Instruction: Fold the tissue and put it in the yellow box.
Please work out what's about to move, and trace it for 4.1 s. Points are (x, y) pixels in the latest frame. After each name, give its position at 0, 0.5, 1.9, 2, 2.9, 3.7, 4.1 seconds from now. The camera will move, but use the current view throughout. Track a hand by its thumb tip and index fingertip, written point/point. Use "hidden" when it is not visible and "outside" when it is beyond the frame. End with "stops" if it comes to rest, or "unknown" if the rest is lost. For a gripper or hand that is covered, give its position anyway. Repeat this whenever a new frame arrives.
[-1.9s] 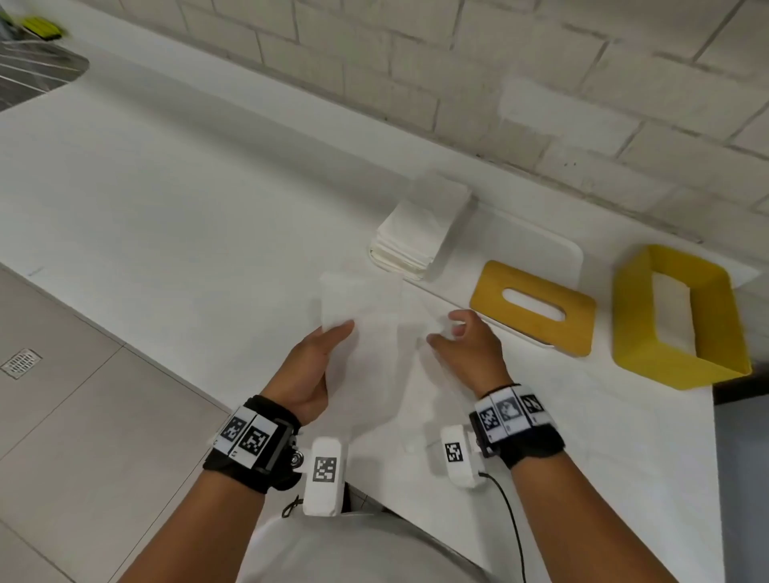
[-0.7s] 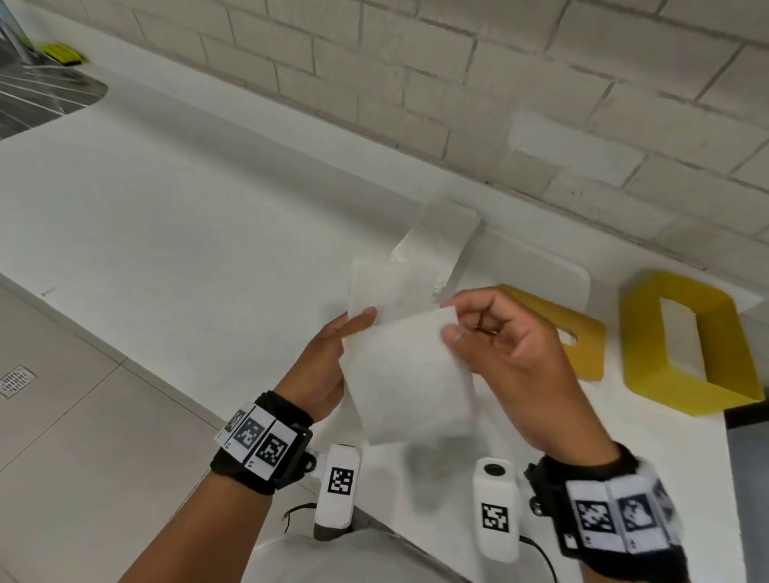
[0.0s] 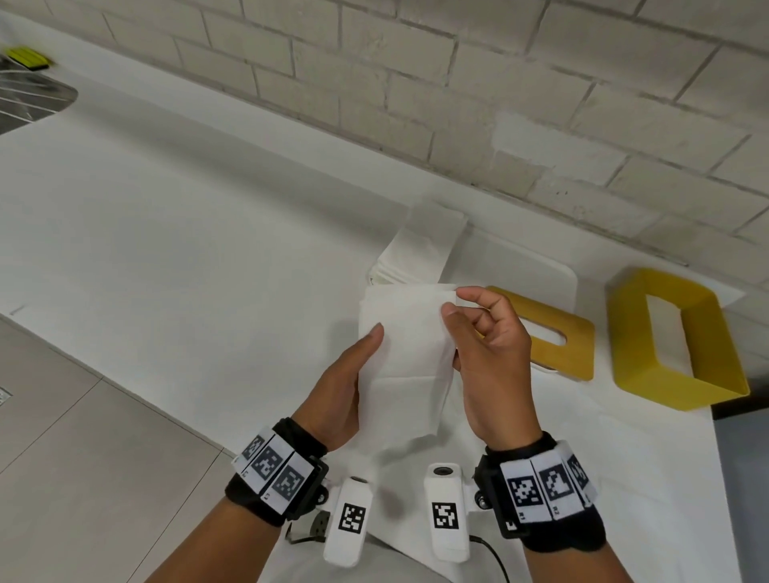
white tissue bundle: (406, 358) (399, 357) (383, 376) (381, 379) (371, 371) (344, 354) (378, 346)
left hand: (380, 324)/(412, 324) (373, 334)/(394, 331) (338, 332)/(362, 328) (342, 326)/(373, 329) (348, 339)/(368, 336) (326, 328)/(344, 328) (348, 321)/(370, 319)
right hand: (448, 307)/(457, 293) (460, 304)/(461, 298) (404, 351)/(395, 321) (398, 359)/(390, 334) (431, 352)/(426, 345) (435, 397)/(438, 382) (416, 347)/(420, 304)

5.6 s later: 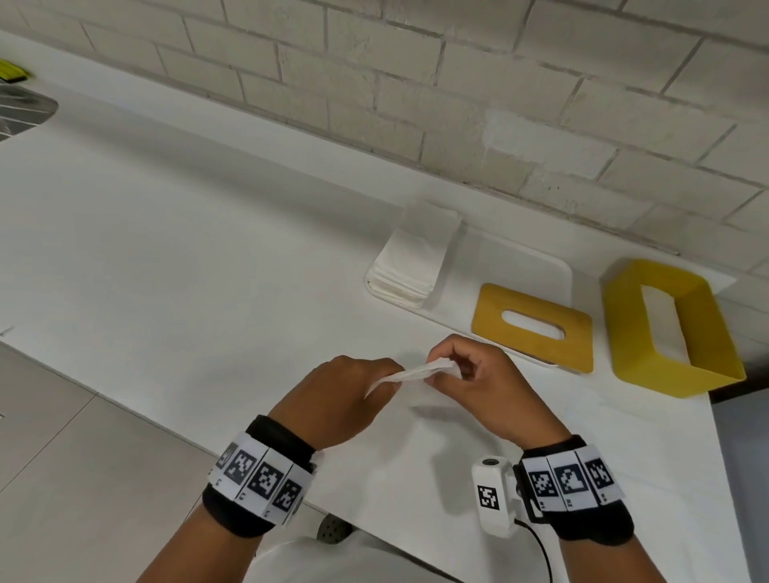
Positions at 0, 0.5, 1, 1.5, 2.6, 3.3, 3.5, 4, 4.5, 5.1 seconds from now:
white tissue bundle: (415, 373) (427, 371) (442, 375) (459, 361) (472, 359) (485, 317) (471, 342) (464, 349) (464, 333) (461, 335)
left hand: (395, 381)/(398, 385) (377, 368)/(386, 361) (394, 376)/(400, 362) (410, 368)/(422, 355) (456, 350)/(465, 340) (463, 333)/(470, 308) (453, 357)/(459, 329) (437, 370)/(448, 343) (436, 359)/(445, 345) (432, 353)/(440, 348)
right hand: (426, 376)/(429, 370) (474, 375)/(476, 365) (480, 385)/(486, 368) (487, 385)/(488, 367) (512, 351)/(516, 334) (496, 323)/(500, 303) (481, 347)/(485, 327) (473, 360)/(473, 342) stops

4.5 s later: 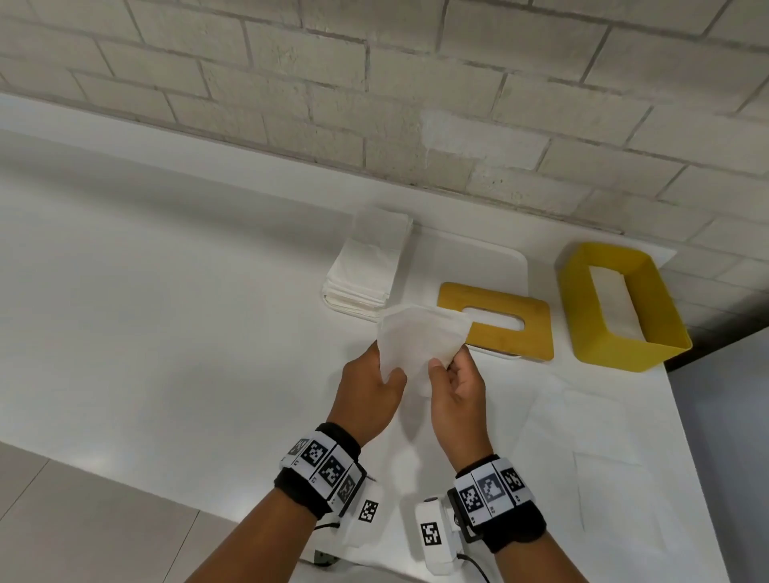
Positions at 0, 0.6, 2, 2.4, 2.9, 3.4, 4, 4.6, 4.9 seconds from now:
white tissue bundle: (419, 339) (417, 342) (413, 364) (410, 361) (415, 343) (428, 350) (423, 321) (444, 346) (457, 330)
left hand: (395, 369)/(402, 354) (391, 364)/(399, 357) (398, 346)/(406, 336) (362, 337)/(368, 321) (358, 343)/(358, 325) (377, 364)/(367, 327) (406, 327)/(415, 326) (422, 357)/(431, 349) (426, 341)/(441, 330)
right hand: (435, 361)/(427, 347) (435, 362)/(430, 347) (432, 359)/(429, 343) (449, 370)/(447, 345) (468, 350)/(464, 329) (486, 332)/(472, 317) (452, 322)/(452, 292) (451, 365)/(456, 338) (456, 346)/(464, 326)

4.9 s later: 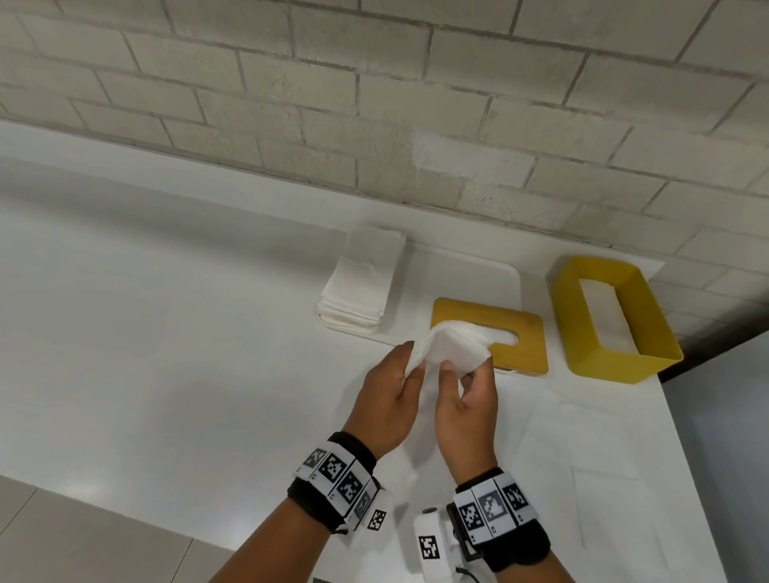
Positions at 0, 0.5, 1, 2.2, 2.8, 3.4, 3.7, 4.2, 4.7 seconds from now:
white tissue bundle: (451, 347) (428, 338) (431, 359) (427, 359) (425, 356) (417, 360) (500, 344) (639, 304) (616, 305)
left hand: (419, 359)/(434, 348) (410, 351)/(422, 340) (420, 363)/(416, 349) (416, 366)/(416, 355) (413, 365)/(411, 355) (409, 361)/(413, 348) (373, 361)/(379, 343) (337, 415)/(341, 400) (337, 421)/(348, 414)
right hand: (450, 363)/(457, 343) (438, 358)/(439, 350) (431, 374)/(438, 363) (438, 372)/(441, 366) (437, 374)/(441, 365) (445, 391)/(444, 371) (528, 374)/(528, 360) (643, 325)/(637, 336) (631, 319)/(632, 322)

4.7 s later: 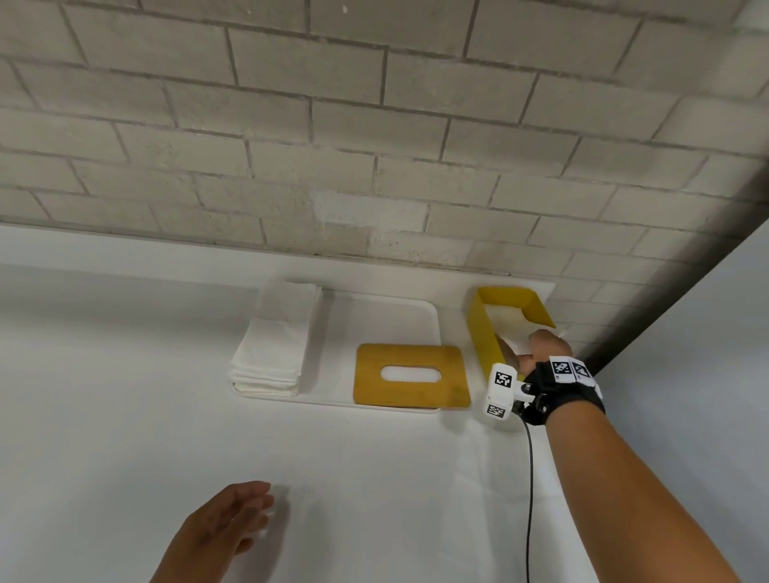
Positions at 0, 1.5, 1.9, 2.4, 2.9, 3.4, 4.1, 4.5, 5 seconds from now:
white tissue: hidden (499, 489) (503, 482) (499, 485) (503, 464) (493, 446) (409, 492) (407, 488) (408, 481)
left hand: (255, 506)/(266, 495) (355, 543)/(370, 533) (417, 540)/(423, 517) (434, 511)/(447, 501) (452, 482)/(459, 473) (472, 459)/(466, 433) (402, 458)/(411, 464) (400, 460)/(409, 469) (402, 445)/(413, 456)
right hand: (534, 340)/(537, 341) (513, 492)/(521, 473) (513, 492)/(540, 449) (516, 488)/(530, 443) (537, 445)/(536, 450) (532, 428)/(523, 431) (484, 488)/(493, 460) (486, 485)/(488, 485) (491, 478)/(498, 456)

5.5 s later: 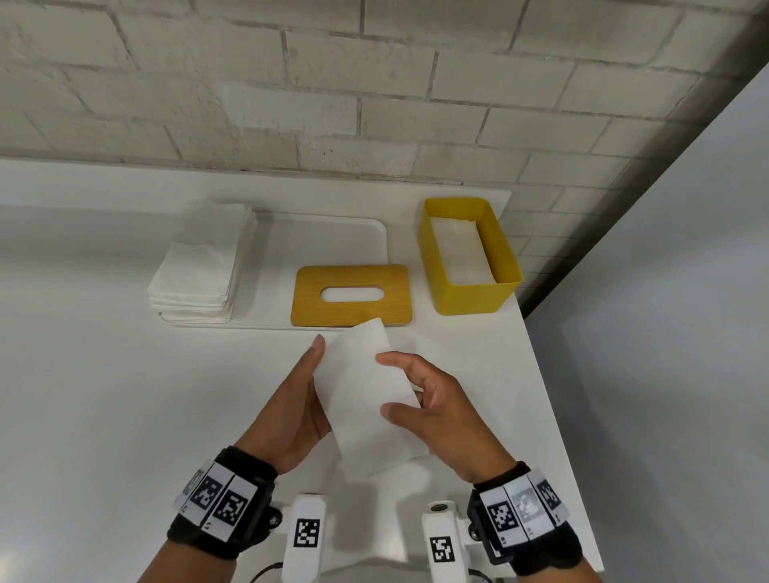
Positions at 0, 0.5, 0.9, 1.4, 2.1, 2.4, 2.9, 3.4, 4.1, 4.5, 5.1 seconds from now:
white tissue: (367, 394) (351, 399) (342, 394) (334, 360) (346, 373) (350, 371) (370, 337) (365, 373) (378, 365) (374, 370) (380, 365)
white tissue: hidden (427, 369) (427, 384) (405, 359) (398, 372) (422, 363) (382, 335) (369, 373) (380, 361) stops
left hand: (321, 340)/(364, 343) (328, 357)/(338, 361) (324, 358)/(331, 361) (334, 341)/(340, 337) (353, 345)/(375, 359) (341, 342)/(359, 353) (351, 340)/(385, 344) (340, 348)/(367, 343) (357, 343)/(386, 340) (345, 337)/(382, 333) (375, 373)/(364, 414)
right hand: (383, 407)/(377, 358) (429, 370)/(451, 335) (435, 379)/(450, 375) (407, 366)/(401, 325) (401, 356)/(396, 344) (433, 337)/(431, 331) (347, 386)/(359, 361) (422, 339)/(393, 329) (407, 352)/(408, 368) (399, 350)/(399, 358) (394, 378)/(409, 316)

